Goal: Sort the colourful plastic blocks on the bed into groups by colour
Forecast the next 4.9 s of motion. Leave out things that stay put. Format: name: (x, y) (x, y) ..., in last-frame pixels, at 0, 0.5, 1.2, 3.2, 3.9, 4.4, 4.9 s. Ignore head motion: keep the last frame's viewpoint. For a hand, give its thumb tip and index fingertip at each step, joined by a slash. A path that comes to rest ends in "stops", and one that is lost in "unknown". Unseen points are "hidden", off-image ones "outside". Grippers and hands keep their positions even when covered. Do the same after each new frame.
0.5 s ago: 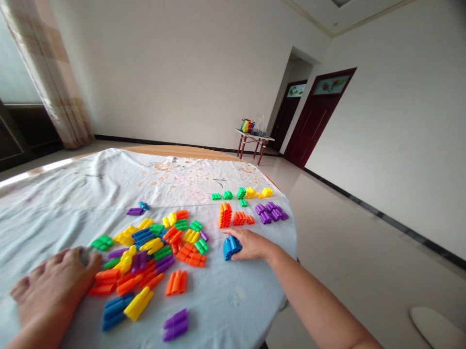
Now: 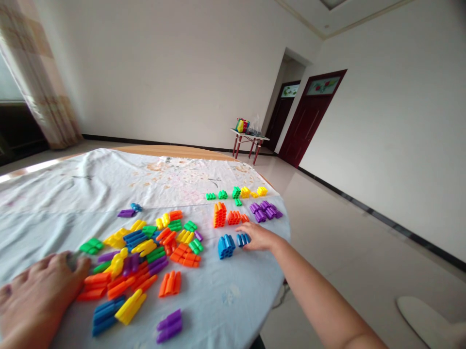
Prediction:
orange three-prong block: (170, 283) (170, 283) (194, 248) (220, 215) (219, 232) stops
right hand: (246, 251)/(234, 233) (237, 243)/(232, 229) (198, 259)/(187, 241) (229, 218)/(226, 209) (231, 226)/(226, 213) (227, 237)/(221, 225) (227, 230)/(223, 225)

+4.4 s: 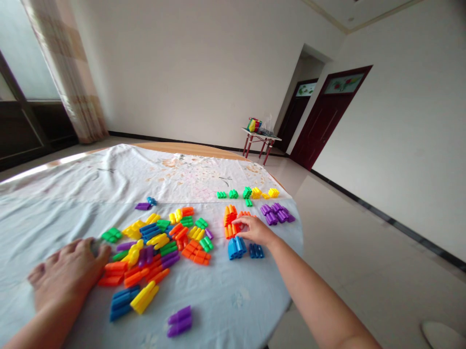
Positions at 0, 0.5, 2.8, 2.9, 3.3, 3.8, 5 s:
blue three-prong block: (237, 244) (237, 244) (237, 244) (237, 244) (213, 273) (211, 265) (229, 268)
right hand: (238, 237)/(232, 225) (238, 230)/(234, 225) (230, 262)/(216, 243) (240, 243)/(233, 222) (237, 249)/(230, 233) (245, 258)/(235, 241) (245, 256)/(237, 231)

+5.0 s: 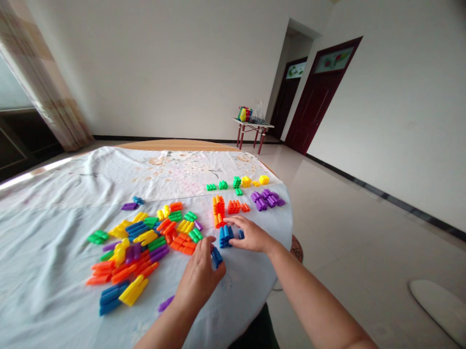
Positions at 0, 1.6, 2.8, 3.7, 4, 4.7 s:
blue three-prong block: (216, 256) (231, 263) stops
left hand: (220, 262)/(218, 242) (83, 254)/(88, 257) (91, 253)/(95, 254) stops
right hand: (232, 244)/(223, 221) (226, 240)/(225, 224) (227, 248)/(220, 235) (230, 248)/(218, 229) (230, 249)/(218, 229) (193, 269)/(187, 248)

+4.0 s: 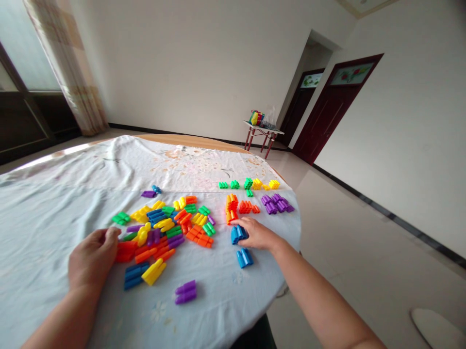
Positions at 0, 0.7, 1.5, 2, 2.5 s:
purple two-prong block: (186, 292) (186, 292) (186, 292) (186, 292) (194, 272)
short orange block: (206, 241) (206, 241) (204, 250) (202, 251) (206, 242)
right hand: (241, 245)/(230, 225) (209, 258)/(204, 238) (204, 255)/(196, 243) (204, 254)/(195, 250) (189, 278)/(183, 271)

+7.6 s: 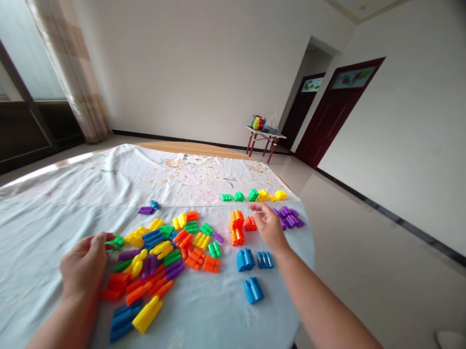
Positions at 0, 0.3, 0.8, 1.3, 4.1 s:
purple two-prong block: (175, 269) (175, 269) (179, 276) stops
short orange block: (196, 259) (196, 259) (198, 262) (199, 264) (261, 222)
right hand: (257, 214)/(251, 207) (186, 269)/(177, 263) (176, 287)/(169, 275) (200, 271)/(189, 256) (265, 226)/(262, 216)

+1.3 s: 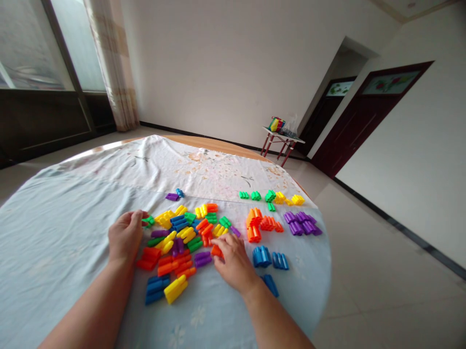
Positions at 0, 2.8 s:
short orange block: (217, 252) (278, 222)
right hand: (218, 258)/(210, 243) (283, 227)/(280, 216)

